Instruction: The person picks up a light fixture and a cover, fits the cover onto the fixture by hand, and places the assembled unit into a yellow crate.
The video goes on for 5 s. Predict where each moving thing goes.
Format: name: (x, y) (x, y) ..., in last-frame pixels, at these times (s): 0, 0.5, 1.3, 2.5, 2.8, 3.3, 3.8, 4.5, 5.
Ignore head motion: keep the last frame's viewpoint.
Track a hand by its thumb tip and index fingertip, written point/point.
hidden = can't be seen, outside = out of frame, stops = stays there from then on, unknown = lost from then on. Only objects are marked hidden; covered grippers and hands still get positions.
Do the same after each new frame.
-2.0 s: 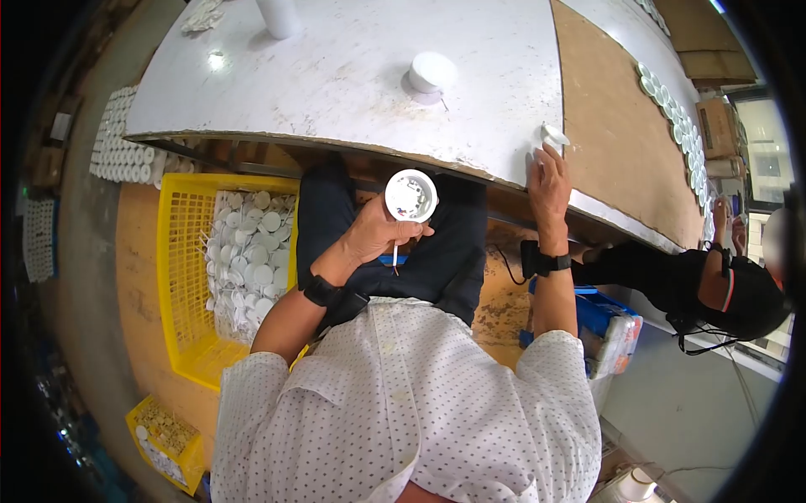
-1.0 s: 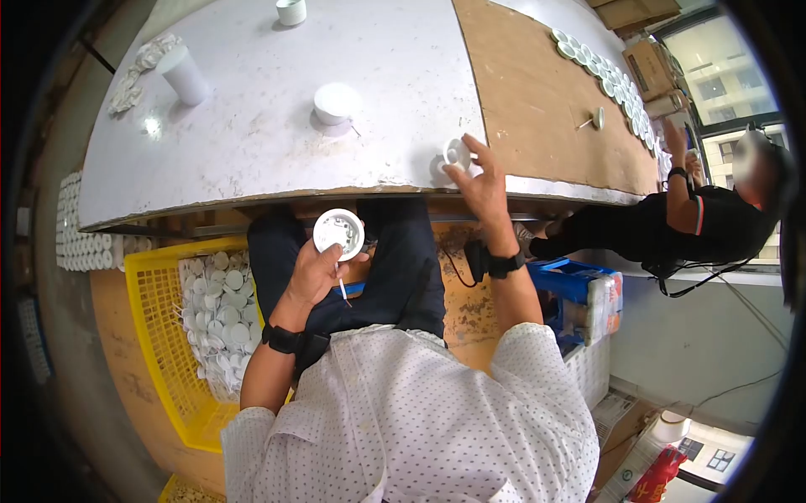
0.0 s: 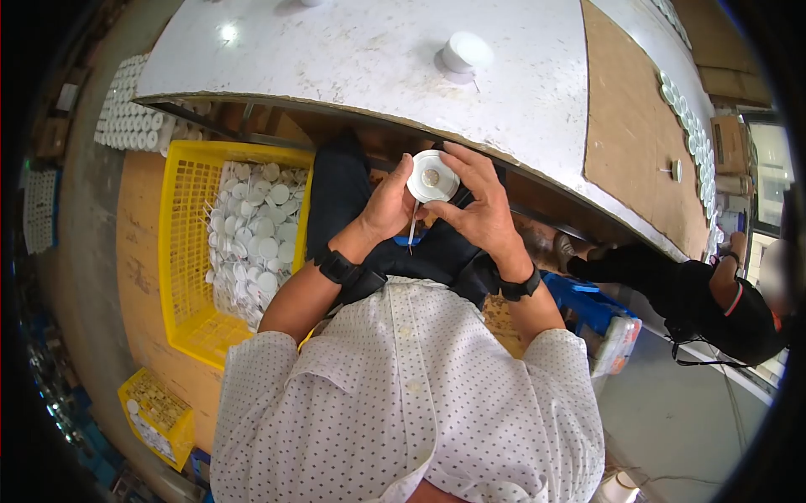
white disc cover: (471, 48) (471, 48) (471, 48) (469, 48) (483, 55) (475, 134) (435, 174) stops
left hand: (403, 154)/(440, 159) (429, 191)/(438, 164) (428, 197)/(441, 166) (427, 201)/(417, 145) (427, 202)/(417, 147) (434, 198)/(422, 142) (445, 187)/(432, 148) (431, 182)/(426, 148) (428, 180)/(428, 152)
right hand: (435, 206)/(442, 159) (454, 178)/(455, 165) (444, 182)/(451, 176) (479, 52)/(483, 68) (493, 56)/(491, 71) (484, 135)/(479, 136) (447, 173)/(447, 165) (437, 171)/(447, 169) (438, 176)/(449, 177)

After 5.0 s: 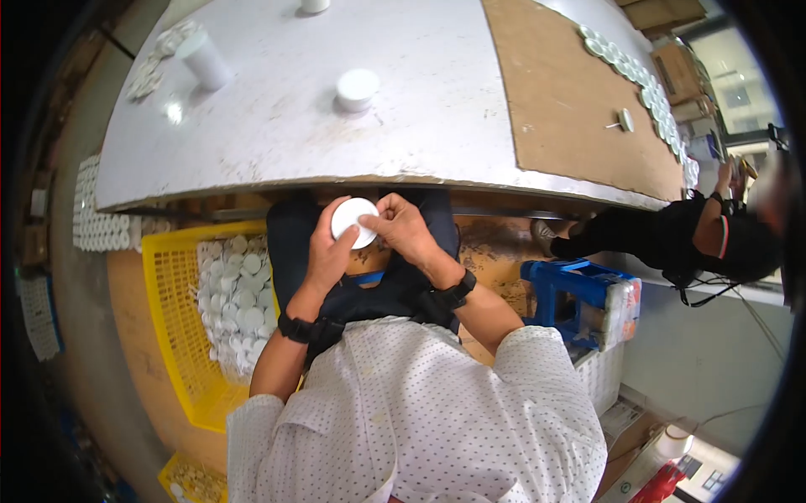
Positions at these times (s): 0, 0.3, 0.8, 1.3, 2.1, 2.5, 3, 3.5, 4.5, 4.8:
round white light fixture with wire: (355, 223) (272, 238) hidden hidden hidden hidden hidden hidden hidden hidden
white disc cover: (355, 223) (272, 237) hidden hidden hidden hidden hidden hidden hidden hidden
round white light fixture with wire: (626, 121) (626, 121) (626, 117) (572, 102) (506, 117) (437, 166) (355, 208) (333, 207) (301, 230) (310, 231)
left hand: (354, 227)/(348, 200) (270, 240)/(262, 224) (221, 343)/(214, 330) (211, 355)/(207, 353) (231, 301)/(227, 293) (375, 244)/(367, 211) (384, 222)/(344, 185) (366, 219)/(324, 183) (339, 239)/(305, 208) (346, 242)/(312, 209)
right hand: (363, 220)/(376, 216) (532, 122)/(530, 118) (597, 132)/(596, 129) (549, 155)/(549, 149) (517, 169)/(522, 174) (444, 228)/(446, 227) (386, 268)/(386, 261) (374, 272)/(370, 268) (376, 83)/(383, 98) (387, 85)/(385, 95)

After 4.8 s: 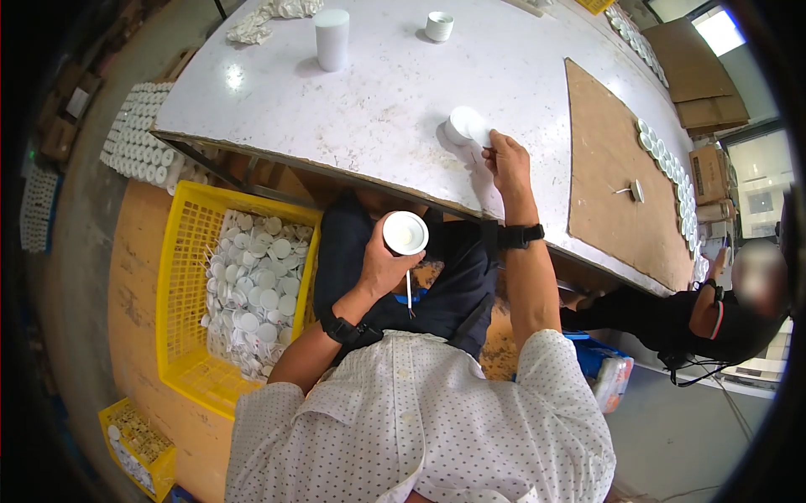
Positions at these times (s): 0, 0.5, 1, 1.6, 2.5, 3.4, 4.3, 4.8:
round white light fixture with wire: (405, 233) (421, 225) (431, 226) (430, 232) (380, 225) hidden hidden hidden
white disc cover: (479, 130) (495, 177) (445, 230) (431, 232) (381, 225) hidden hidden hidden
round white light fixture with wire: (636, 191) (636, 191) (636, 191) (636, 191) (636, 191) (612, 173) (485, 211) (410, 221)
left hand: (421, 254)/(399, 215) (434, 244)/(418, 205) (443, 251)/(432, 205) (429, 233)/(430, 209) (389, 232)/(381, 207) (244, 318)/(234, 308) (417, 255)/(412, 224) (425, 239)/(405, 208)
right hand: (492, 131)/(486, 139) (499, 183)/(495, 183) (462, 247)/(456, 231) (444, 258)/(440, 237) (520, 209)/(524, 196) (604, 213)/(606, 217) (472, 276)/(467, 276) (466, 237)/(467, 237)

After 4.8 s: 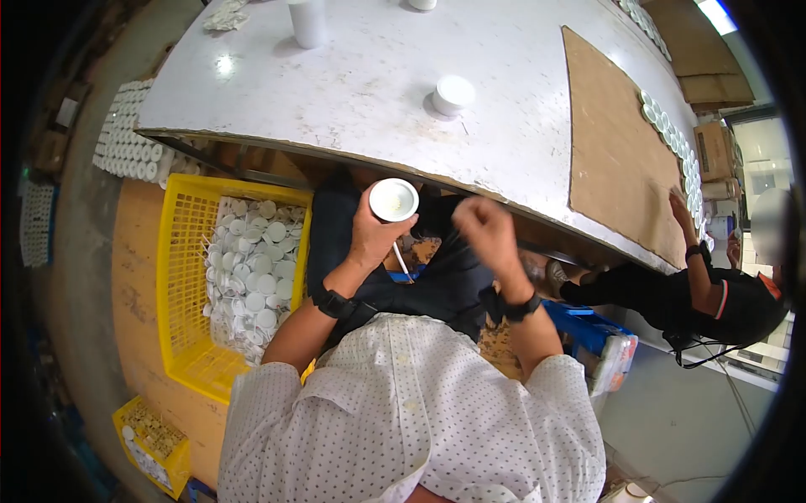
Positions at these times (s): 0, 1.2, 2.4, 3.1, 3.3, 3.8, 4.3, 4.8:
round white light fixture with wire: (393, 200) (405, 200) (422, 209) (279, 234) (269, 260) hidden hidden hidden
white disc cover: (456, 89) (467, 164) (417, 205) (275, 240) (268, 264) hidden hidden hidden
round white light fixture with wire: hidden (650, 169) (650, 169) (650, 169) (653, 169) (626, 177) (530, 162) (446, 182)
left hand: (415, 217)/(393, 185) (416, 217)/(397, 177) (416, 208)/(411, 180) (267, 231)/(265, 226) (262, 257)/(261, 252) (240, 299)/(229, 295) (351, 223)/(352, 210) (452, 205)/(434, 172)
right hand: (458, 213)/(461, 213) (476, 164)/(476, 172) (431, 233)/(425, 211) (623, 161)/(628, 149) (624, 157)/(625, 158) (599, 168)/(599, 164) (507, 219)/(510, 205) (428, 271)/(426, 259)

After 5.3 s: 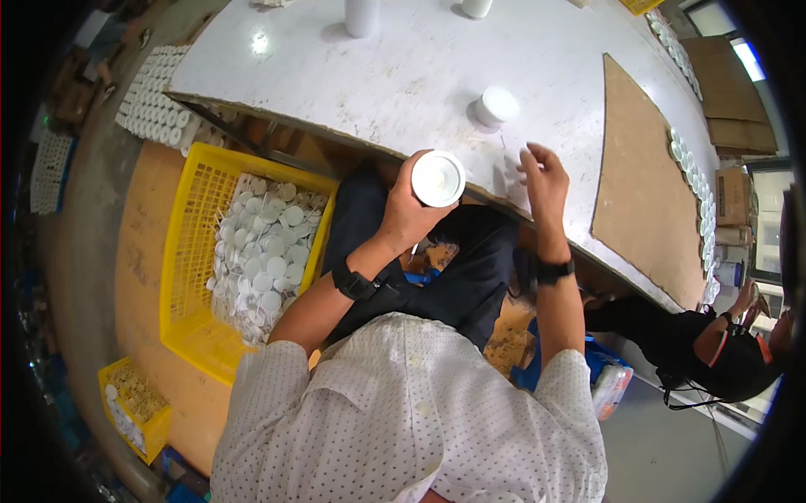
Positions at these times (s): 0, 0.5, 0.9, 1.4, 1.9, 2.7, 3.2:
round white light fixture with wire: (437, 179) (418, 186) (441, 193) (458, 202) (454, 203) (394, 192) (269, 250)
white disc cover: (500, 103) (502, 105) (506, 157) (461, 206) (453, 203) (380, 194) (266, 252)
left hand: (458, 203)/(432, 151) (438, 209)/(412, 163) (457, 218)/(433, 168) (461, 218)/(455, 179) (454, 208)/(450, 178) (385, 186)/(377, 173) (272, 255)/(261, 241)
right hand: (525, 151)/(528, 150) (518, 109)/(517, 124) (515, 166)/(512, 170) (480, 229)/(476, 207) (467, 231)/(463, 204) (585, 191)/(590, 182) (645, 214)/(646, 223)

